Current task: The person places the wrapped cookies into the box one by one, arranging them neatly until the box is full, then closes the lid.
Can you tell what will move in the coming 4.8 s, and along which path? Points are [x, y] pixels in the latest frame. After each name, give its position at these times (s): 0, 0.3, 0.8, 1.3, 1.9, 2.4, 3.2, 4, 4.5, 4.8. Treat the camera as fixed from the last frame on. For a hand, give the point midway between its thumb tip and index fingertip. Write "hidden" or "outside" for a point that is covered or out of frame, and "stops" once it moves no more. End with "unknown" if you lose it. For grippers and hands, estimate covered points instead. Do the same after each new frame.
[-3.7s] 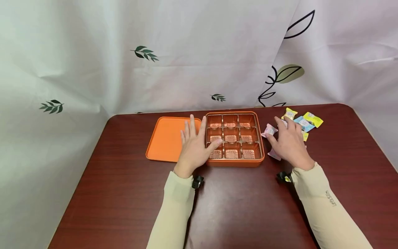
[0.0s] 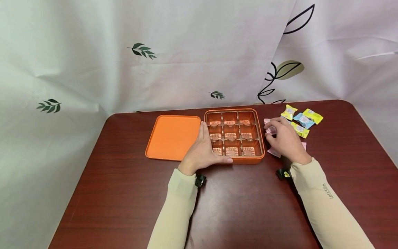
pink wrapped cookie: [270, 126] [271, 124] [271, 123] [269, 122] [267, 119] [265, 116] [257, 116] [252, 117] stops
right hand: [267, 132] [270, 130] [272, 122] [271, 123] [269, 121] [267, 120] [260, 120] [254, 120] [252, 119] [251, 118]

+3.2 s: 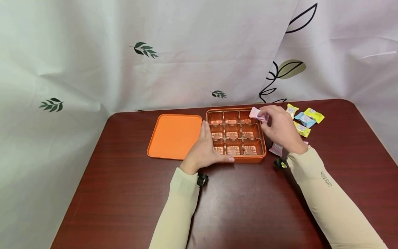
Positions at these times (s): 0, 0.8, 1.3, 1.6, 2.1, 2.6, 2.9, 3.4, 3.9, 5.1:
pink wrapped cookie: [259, 115] [253, 117] [252, 117] [251, 116] [248, 117] stops
right hand: [261, 119] [256, 119] [253, 118] [252, 117] [250, 117] [249, 117] [249, 116] [248, 118] [246, 120] [247, 117]

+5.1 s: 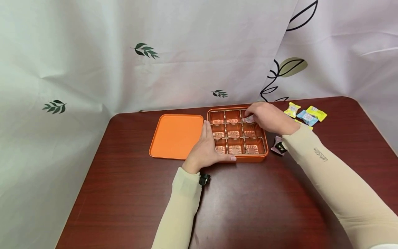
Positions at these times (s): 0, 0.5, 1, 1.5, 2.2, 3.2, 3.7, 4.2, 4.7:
right hand: [248, 116] [255, 113] [264, 118] [270, 127] [272, 136] [275, 146] stops

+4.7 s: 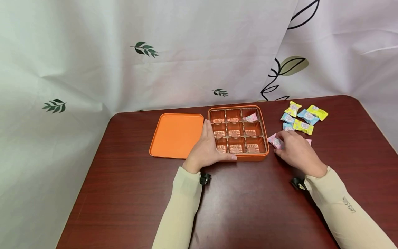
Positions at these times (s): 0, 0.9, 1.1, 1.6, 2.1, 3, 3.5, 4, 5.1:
pink wrapped cookie: [275, 141] [277, 136] [277, 133] [277, 128] [276, 122] [269, 116] [265, 113] [259, 111] [252, 108]
right hand: [275, 145] [279, 138] [280, 135] [281, 129] [280, 124] [271, 118] [268, 114] [261, 112] [253, 108]

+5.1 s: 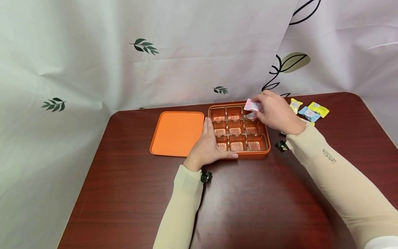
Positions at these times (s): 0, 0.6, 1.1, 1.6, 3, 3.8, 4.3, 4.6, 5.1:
pink wrapped cookie: [253, 106] [247, 107] [241, 109] [238, 110] [233, 115] stops
right hand: [254, 105] [248, 107] [242, 108] [237, 109] [233, 114] [233, 115] stops

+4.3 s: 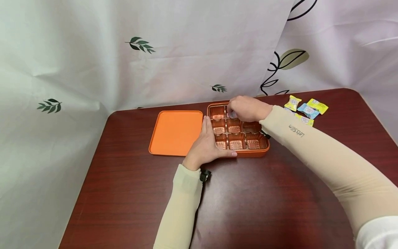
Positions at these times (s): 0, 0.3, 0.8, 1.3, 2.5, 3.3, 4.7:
right hand: [231, 114] [230, 114] [230, 116] [235, 109] [256, 110] [272, 122] [289, 140]

